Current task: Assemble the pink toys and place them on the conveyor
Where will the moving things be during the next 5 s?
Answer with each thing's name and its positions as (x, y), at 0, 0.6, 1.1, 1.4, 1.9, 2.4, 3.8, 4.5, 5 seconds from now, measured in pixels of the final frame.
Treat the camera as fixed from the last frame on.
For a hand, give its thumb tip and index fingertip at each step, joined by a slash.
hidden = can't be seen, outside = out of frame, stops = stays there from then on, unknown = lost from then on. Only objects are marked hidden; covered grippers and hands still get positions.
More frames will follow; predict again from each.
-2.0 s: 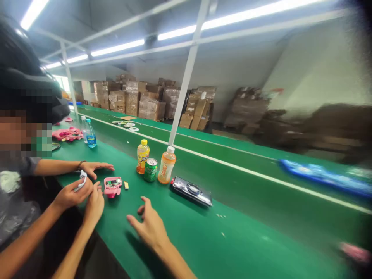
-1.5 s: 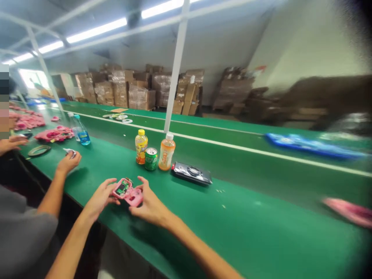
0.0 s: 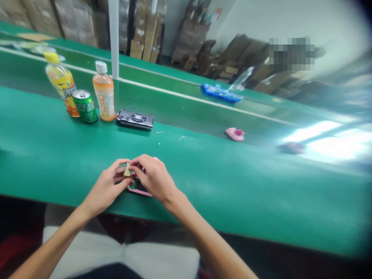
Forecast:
pink toy camera: (141, 186) (141, 186) (141, 186) (141, 186) (141, 186) (141, 186) (150, 175) (151, 175) (151, 180)
small silver and yellow battery: (127, 170) (124, 177) (130, 182) (136, 185) (135, 181) (148, 194) (141, 186) (144, 188) (145, 190)
left hand: (134, 178)/(134, 165) (128, 171)/(133, 167) (129, 182)/(129, 180) (134, 184)/(137, 185) (135, 181)/(131, 175) (152, 195)/(155, 179) (137, 177)/(139, 180) (132, 195)/(144, 177) (133, 195)/(147, 184)

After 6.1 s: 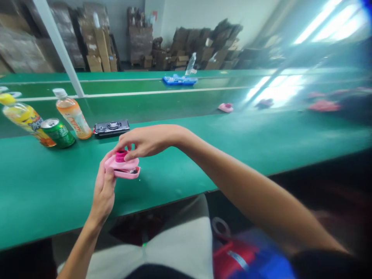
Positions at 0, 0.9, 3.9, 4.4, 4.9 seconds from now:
pink toy camera: (124, 165) (119, 162) (164, 110) stops
pink toy camera: hidden hidden hidden (49, 179) (73, 185)
small silver and yellow battery: hidden hidden hidden (30, 174) (71, 173)
right hand: (125, 160)/(118, 158) (126, 163)/(130, 160) (151, 122)/(162, 128) (122, 148)/(128, 155) (80, 164)/(82, 169)

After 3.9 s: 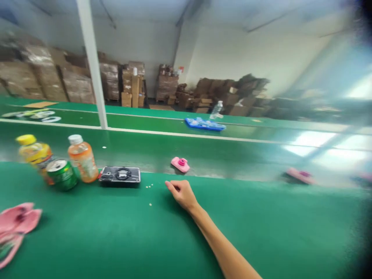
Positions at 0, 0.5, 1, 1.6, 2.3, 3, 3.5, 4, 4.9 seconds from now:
pink toy camera: hidden (13, 242) (39, 258) outside (121, 274) outside stops
small silver and yellow battery: hidden outside (36, 248) (95, 268) (89, 273) outside outside outside outside
right hand: (164, 180)/(178, 190) (117, 219)/(124, 227) (58, 229)/(58, 235) (120, 275)/(119, 257) outside outside unknown

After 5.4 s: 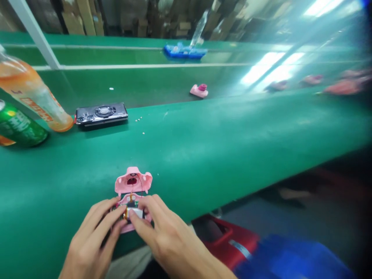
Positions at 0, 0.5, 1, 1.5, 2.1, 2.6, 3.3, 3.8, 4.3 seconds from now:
pink toy camera: (133, 201) (131, 201) (133, 205) (105, 201) (107, 178) (123, 176) (129, 183) (170, 92) (170, 89)
small silver and yellow battery: (134, 213) (135, 212) (138, 215) (104, 218) hidden hidden hidden hidden hidden
left hand: (122, 226)/(126, 211) (120, 234)/(132, 212) (122, 233)/(135, 215) (66, 201)/(73, 176) (80, 188)/(100, 155) (107, 178)/(114, 161) (119, 178)/(110, 159) (107, 204)/(100, 187) (110, 205)/(107, 189)
right hand: (138, 222)/(128, 214) (150, 223)/(140, 211) (114, 188)/(128, 181) (112, 207)/(98, 200) (105, 203)/(122, 186) (130, 193)/(133, 180) (135, 201)/(141, 187) (167, 90)/(171, 90) (188, 91)/(187, 92)

